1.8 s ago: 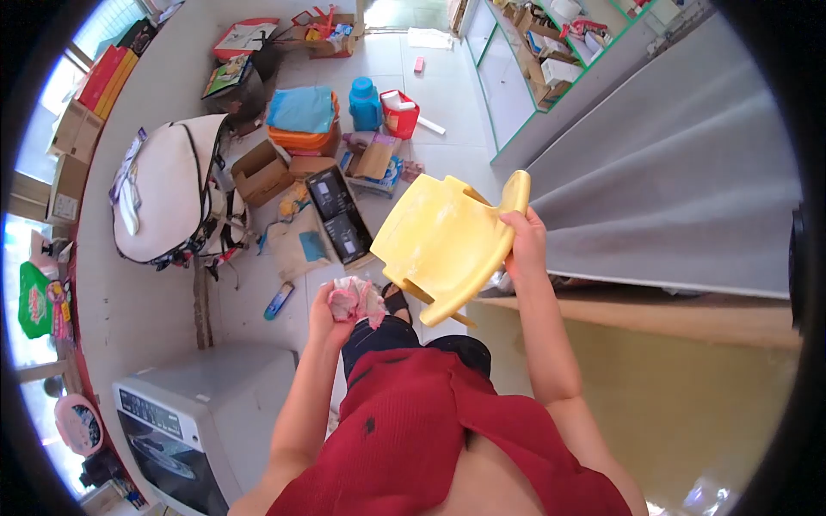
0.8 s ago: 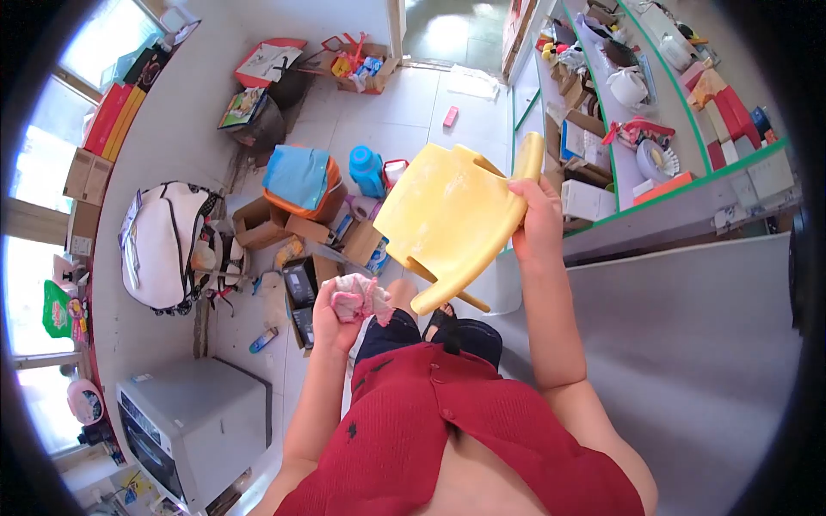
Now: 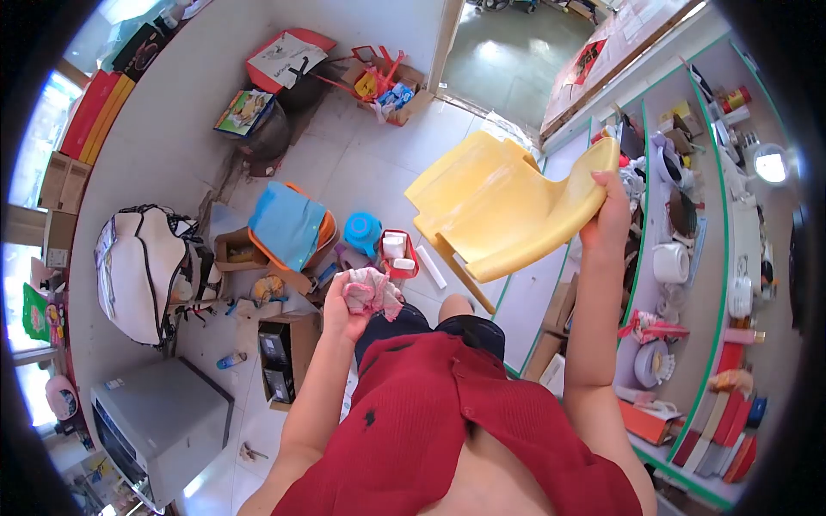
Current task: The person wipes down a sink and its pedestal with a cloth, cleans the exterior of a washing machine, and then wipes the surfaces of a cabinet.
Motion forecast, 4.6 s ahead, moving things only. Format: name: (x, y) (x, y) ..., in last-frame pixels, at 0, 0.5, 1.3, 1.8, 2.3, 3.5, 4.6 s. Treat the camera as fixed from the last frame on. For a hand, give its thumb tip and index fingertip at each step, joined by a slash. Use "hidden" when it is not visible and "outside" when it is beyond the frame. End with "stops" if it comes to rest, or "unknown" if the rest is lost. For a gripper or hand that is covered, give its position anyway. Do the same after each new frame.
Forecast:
small yellow plastic chair: (503, 209) (513, 133) (486, 135) (467, 149) (481, 156) stops
white cloth with pink trim: (372, 293) (440, 149) (411, 52) (427, 55) (490, 76) (604, 211) (584, 192)
left hand: (346, 272)/(363, 269) (413, 135)/(427, 135) (401, 43)/(408, 48) (425, 46)/(427, 52) (488, 62)/(491, 72) (577, 163)/(574, 167) (566, 157)/(563, 162)
right hand: (598, 171)/(593, 161) (568, 71)/(569, 71) (515, 94)/(515, 99) (472, 128)/(469, 128) (503, 82)/(494, 84) (594, 199)/(602, 204) (576, 190)/(581, 192)

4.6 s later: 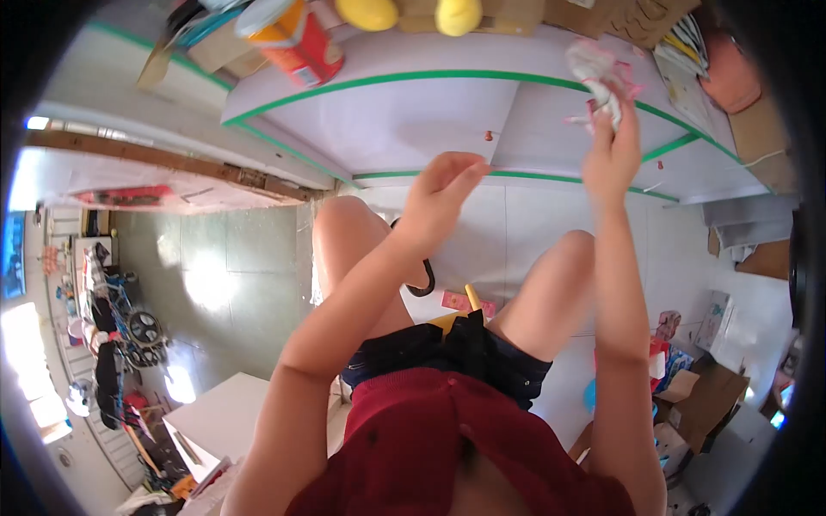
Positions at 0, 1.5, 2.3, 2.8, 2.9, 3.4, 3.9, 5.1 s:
white cloth with pink trim: (599, 77) (418, 111) (394, 120) (379, 122) (376, 124) (353, 119) (323, 132) (326, 177)
left hand: (472, 160)/(479, 162) (352, 163)/(315, 137) (375, 166)/(339, 141) (410, 234)/(371, 206) (401, 237)/(360, 207) (327, 170)/(292, 155) (333, 171)/(302, 160) (320, 206)/(301, 201)
right hand: (605, 112)/(603, 89) (416, 124)/(396, 114) (402, 132)/(387, 126) (391, 138)/(379, 132) (390, 139)/(377, 133) (359, 137)/(345, 131) (338, 140)/(319, 132) (341, 182)/(334, 180)

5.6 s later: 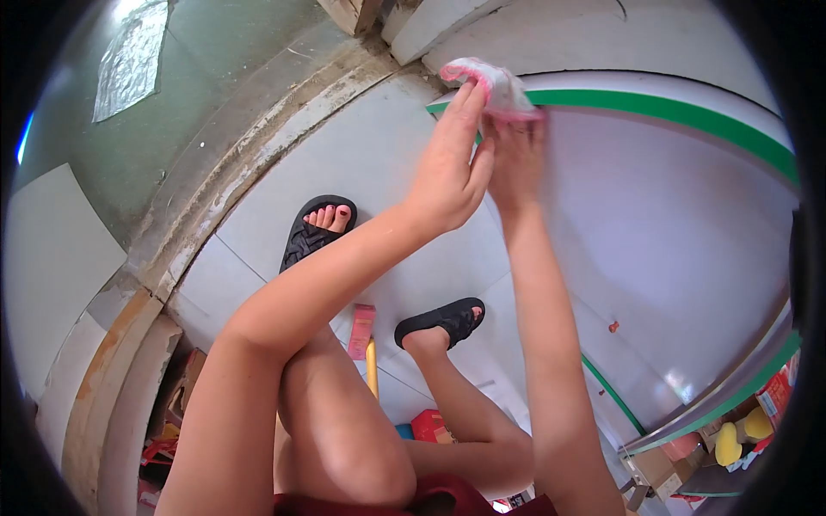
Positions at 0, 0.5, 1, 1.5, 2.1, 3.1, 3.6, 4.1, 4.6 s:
white cloth with pink trim: (493, 89) (491, 83) (494, 87) (449, 104) (566, 166) (516, 208) (485, 170) (472, 144) (542, 288)
left hand: (489, 144)/(477, 85) (519, 114)/(508, 81) (491, 79)/(506, 87) (445, 100)/(449, 108) (557, 166)/(544, 162) (487, 199)/(470, 206) (442, 165)/(437, 161) (449, 185)/(444, 182) (449, 190)/(446, 188)
right hand: (488, 133)/(487, 104) (478, 200)/(481, 177) (501, 126)/(494, 110) (468, 162)/(465, 155) (573, 190)/(564, 179) (524, 207)/(530, 209) (484, 186)/(485, 174) (476, 163)/(479, 154) (533, 284)/(539, 276)

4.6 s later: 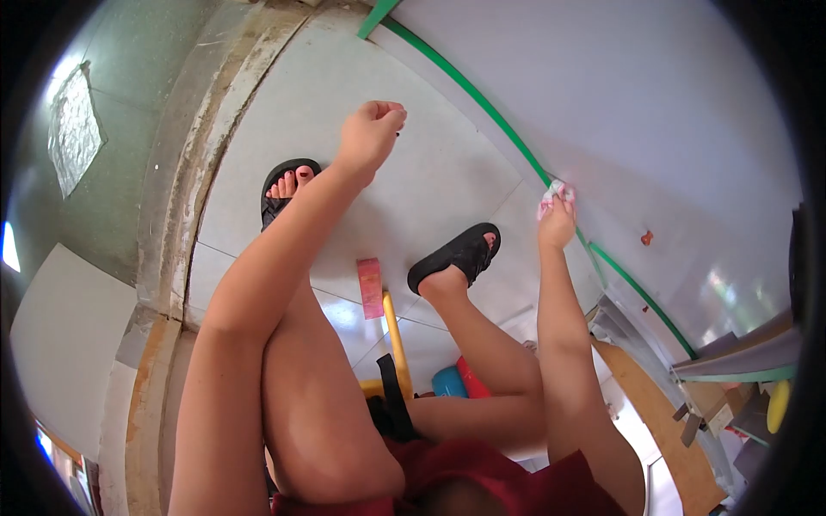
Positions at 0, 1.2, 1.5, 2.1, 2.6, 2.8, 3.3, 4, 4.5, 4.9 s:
white cloth with pink trim: (556, 199) (418, 81) (402, 50) (365, 49) (361, 44) (372, 50) (381, 63) (444, 5) (423, 33) (644, 34)
left hand: (400, 113)/(399, 112) (363, 102)/(363, 104) (360, 102)/(359, 103) (353, 103)/(352, 104) (355, 101)/(355, 102) (350, 101)/(350, 102) (393, 74)/(387, 73) (447, 2)/(434, 10) (428, 19)/(425, 11) (644, 92)/(662, 81)
right hand: (545, 197)/(549, 186) (430, 72)/(426, 67) (421, 42)/(413, 36) (383, 38)/(380, 31) (385, 36)/(380, 29) (397, 45)/(395, 38) (426, 67)/(422, 60) (580, 405)/(593, 368) (618, 447)/(640, 406) (631, 463)/(651, 433)

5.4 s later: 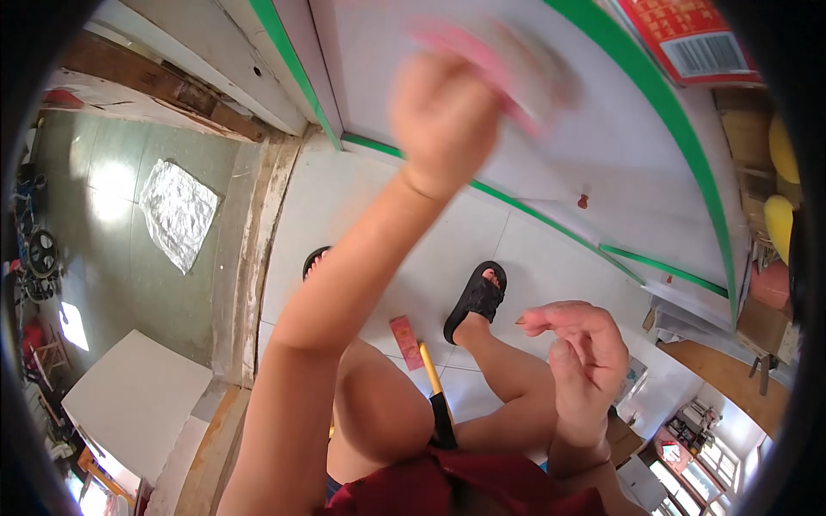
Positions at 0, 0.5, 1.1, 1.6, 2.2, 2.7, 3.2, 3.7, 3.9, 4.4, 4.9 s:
white cloth with pink trim: (503, 67) (485, 106) (500, 203) (345, 44) (432, 158) (488, 191) (509, 205) (550, 212) (530, 215) (597, 253) (560, 259)
left hand: (490, 96)/(497, 88) (484, 117)/(496, 105) (480, 213)/(487, 190) (374, 89)/(347, 21) (394, 116)/(375, 51) (398, 116)/(380, 53) (511, 225)/(516, 190) (596, 212)/(591, 202) (594, 209)/(588, 200) (598, 213)/(586, 204) (596, 259)/(588, 244)
right hand: (546, 345)/(549, 314) (581, 307)/(577, 283) (527, 244)/(541, 201) (385, 104)/(361, 70) (433, 176)/(418, 156) (490, 215)/(479, 193) (512, 211)/(522, 214) (562, 222)/(565, 219) (532, 211)/(535, 203) (590, 247)/(592, 238) (669, 357)/(672, 324)

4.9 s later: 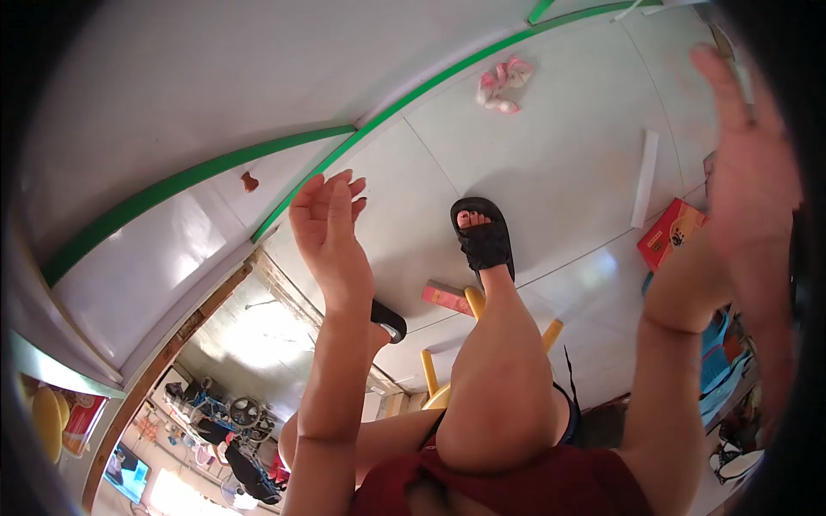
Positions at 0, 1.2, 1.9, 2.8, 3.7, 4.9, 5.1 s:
white cloth with pink trim: (503, 84) (503, 84) (503, 84) outside hidden hidden hidden
left hand: (336, 189)/(322, 179) (467, 444)/(422, 448) (522, 88)/(541, 46) (300, 155)/(308, 122) (257, 200)/(267, 184) (227, 256)/(214, 255) (220, 264)/(199, 260)

